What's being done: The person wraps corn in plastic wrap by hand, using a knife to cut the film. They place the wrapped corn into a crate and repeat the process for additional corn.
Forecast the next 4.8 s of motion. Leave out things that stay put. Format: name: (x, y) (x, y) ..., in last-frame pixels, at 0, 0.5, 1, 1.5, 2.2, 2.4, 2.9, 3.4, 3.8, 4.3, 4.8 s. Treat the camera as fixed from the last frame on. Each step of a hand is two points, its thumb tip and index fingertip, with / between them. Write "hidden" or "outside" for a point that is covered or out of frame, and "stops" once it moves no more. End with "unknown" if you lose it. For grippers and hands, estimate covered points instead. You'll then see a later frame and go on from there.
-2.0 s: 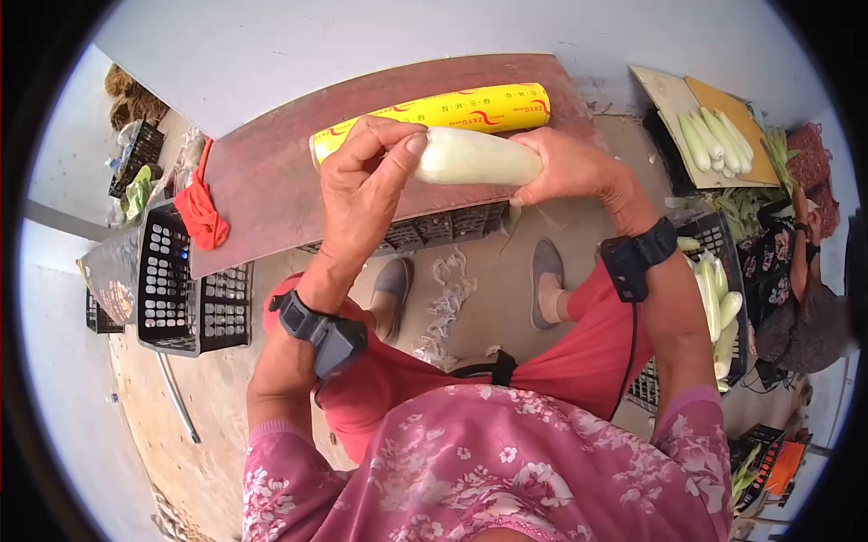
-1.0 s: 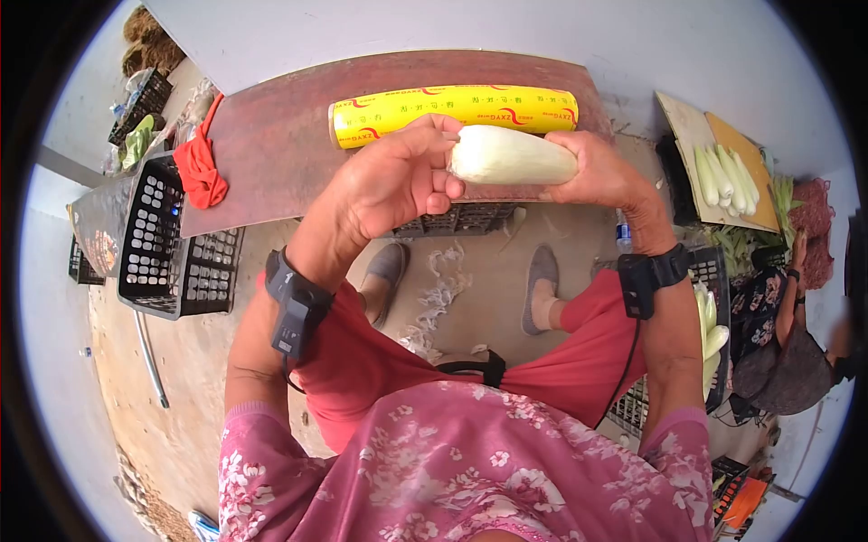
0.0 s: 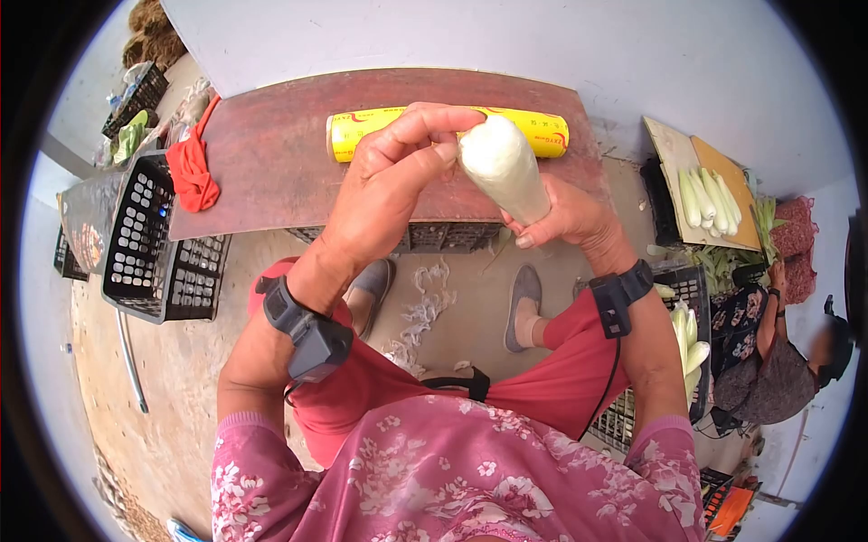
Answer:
plastic-wrapped pale corn cob: (505, 168) (505, 181) (493, 173) (489, 177) (503, 181) (496, 190) (485, 189) (480, 196) (498, 186) (540, 195) (581, 209)
left hand: (457, 144)/(478, 124) (465, 156)/(466, 136) (438, 118)/(457, 129) (443, 123)/(446, 127) (457, 103)/(474, 129) (460, 106)/(459, 140) (375, 74)/(443, 86) (438, 111)/(450, 102) (461, 107)/(472, 95) (534, 91)/(542, 67) (572, 122)/(591, 114)
right hand: (520, 249)/(500, 214) (522, 259)/(501, 226) (510, 241)/(498, 217) (508, 246)/(496, 223) (525, 261)/(511, 239) (522, 270)/(507, 249) (518, 267)/(505, 252) (509, 210)/(483, 237) (513, 237)/(545, 155) (549, 262)/(566, 228) (589, 293)/(586, 254)

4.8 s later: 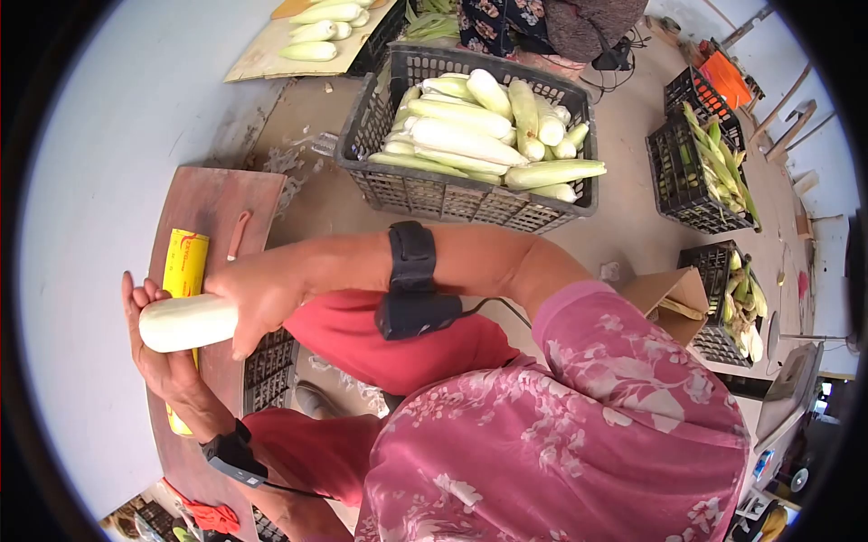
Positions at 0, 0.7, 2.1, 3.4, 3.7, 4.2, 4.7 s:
plastic-wrapped pale corn cob: (194, 322) (566, 87) hidden hidden hidden hidden hidden
yellow plastic wrap roll: (180, 291) (180, 291) (180, 291) (180, 291) (187, 326) stops
left hand: (136, 312)/(133, 276) (170, 299)/(179, 284) (152, 436)/(153, 432) (225, 407)/(208, 397) (226, 417)/(211, 398) (222, 420)/(205, 397) (216, 409)/(200, 388)
right hand: (246, 359)/(231, 324) (555, 88)/(563, 105) (255, 182)/(252, 169) (217, 293)/(204, 303) (227, 296)/(208, 305) (220, 289)/(210, 297) (227, 293)/(213, 297)

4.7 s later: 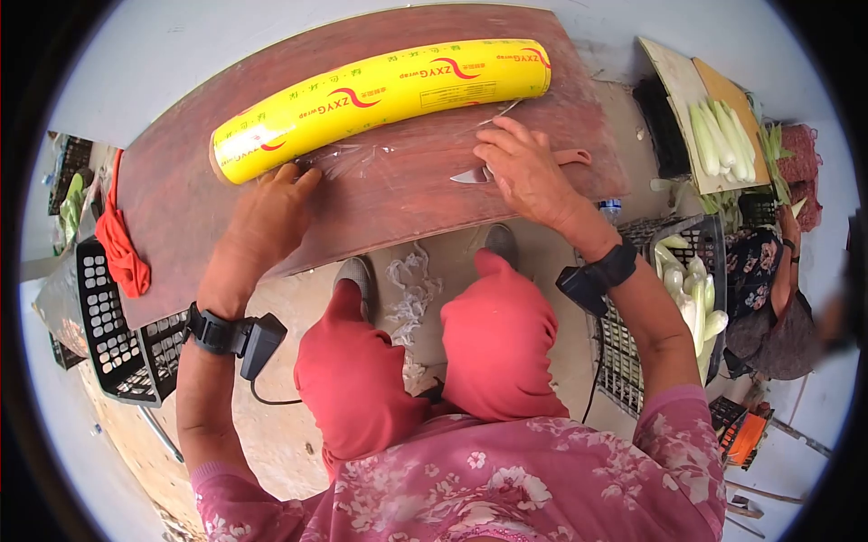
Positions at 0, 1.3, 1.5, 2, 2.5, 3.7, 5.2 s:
left hand: (298, 214)/(312, 171) (483, 167)/(502, 131) (486, 170)/(508, 143) (427, 171)/(448, 143) (416, 200)/(447, 169) (297, 159)/(302, 123) (313, 226)/(307, 179)
right hand: (492, 172)/(478, 150) (544, 123)/(543, 122) (520, 128)/(511, 116) (554, 156)/(544, 150) (529, 153)/(498, 132) (448, 185)/(450, 140) (465, 183)/(451, 140)

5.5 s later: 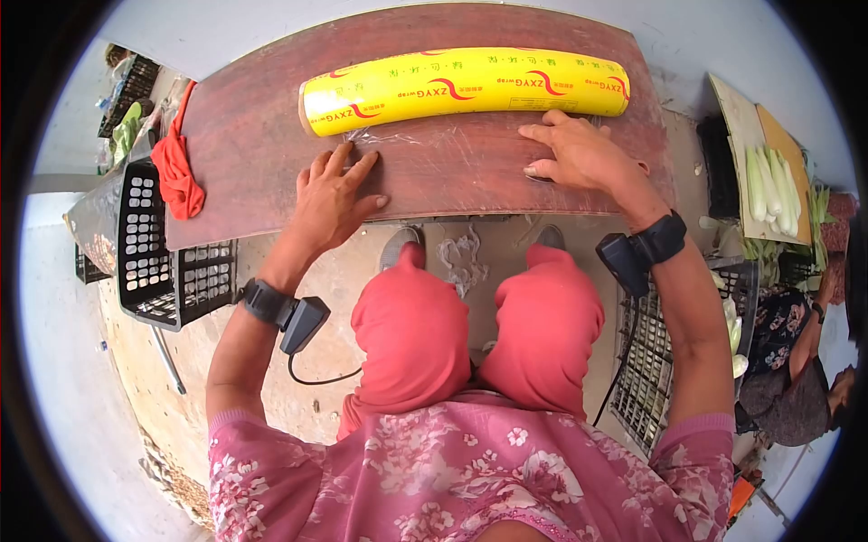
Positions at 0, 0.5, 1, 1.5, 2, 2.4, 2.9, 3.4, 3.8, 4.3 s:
left hand: (379, 200)/(371, 153) (380, 190)/(384, 136) (438, 203)/(441, 143) (432, 205)/(445, 152) (428, 206)/(444, 151) (426, 205)/(442, 152) (424, 204)/(442, 153) (429, 204)/(441, 152) (423, 208)/(442, 154) (419, 209)/(439, 152)
right hand: (538, 172)/(528, 132) (540, 173)/(529, 132) (541, 174)/(527, 133) (545, 179)/(531, 138) (561, 195)/(549, 160) (568, 177)/(576, 136) (576, 189)/(585, 157) (536, 186)/(544, 152) (559, 203)/(567, 176) (746, 210)/(759, 205)

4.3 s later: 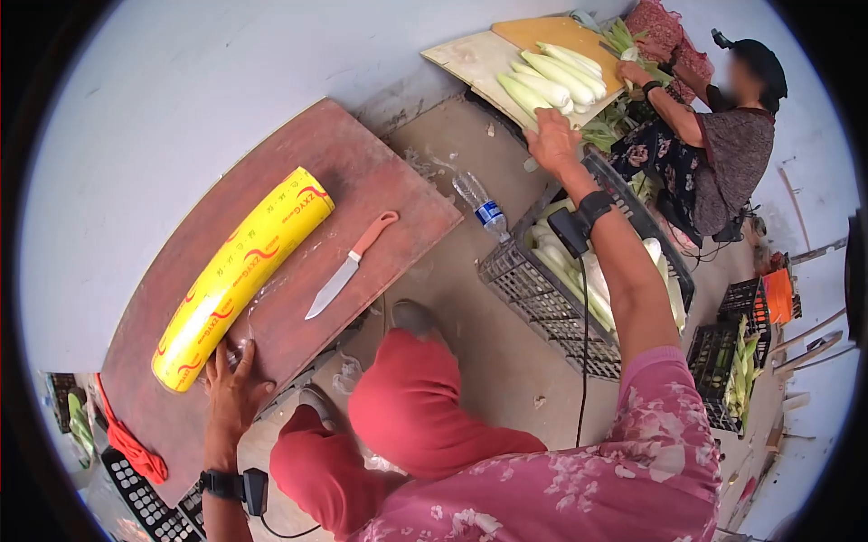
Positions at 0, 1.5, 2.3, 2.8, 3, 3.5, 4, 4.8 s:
pale green corn cob in husk: (525, 98) (528, 109) (252, 262) (213, 362) (200, 352) (207, 354) (215, 353) (214, 352)
left hand: (268, 392)/(248, 345) (270, 392)/(248, 347) (273, 384)/(252, 345) (275, 381)/(253, 347) (275, 381)/(251, 346) (275, 383)/(250, 347) (270, 414)/(250, 376) (210, 392)/(207, 393)
right hand: (527, 132)/(536, 113) (538, 122)/(546, 128) (304, 267)/(292, 247) (238, 353)/(224, 327) (226, 342)/(207, 312) (236, 345)/(210, 319) (243, 341)/(220, 314) (244, 342)/(218, 321)

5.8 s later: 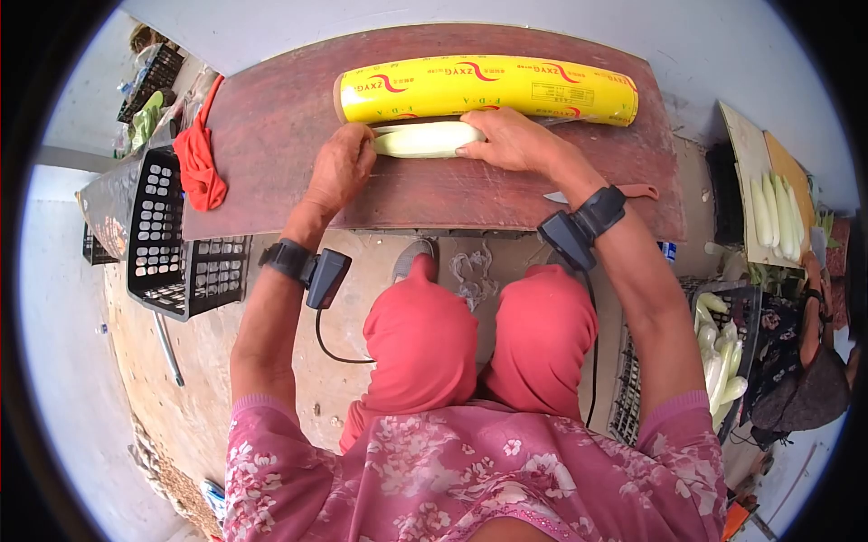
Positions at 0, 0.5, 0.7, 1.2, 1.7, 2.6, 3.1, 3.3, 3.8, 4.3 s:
left hand: (368, 142)/(366, 139) (368, 140)/(366, 138) (367, 137)/(365, 136) (362, 131)/(362, 130) (364, 125)/(360, 128) (363, 126)/(357, 127) (347, 128)/(345, 128) (354, 124)/(346, 106) (454, 148)/(444, 107) (450, 148)/(441, 108)
right hand: (461, 150)/(467, 131) (466, 165)/(465, 120) (461, 168)/(457, 120) (460, 154)/(454, 117) (460, 150)/(454, 117) (447, 151)/(453, 111) (450, 141)/(448, 112) (451, 140)/(448, 112) (450, 142)/(450, 115) (550, 121)/(542, 98)

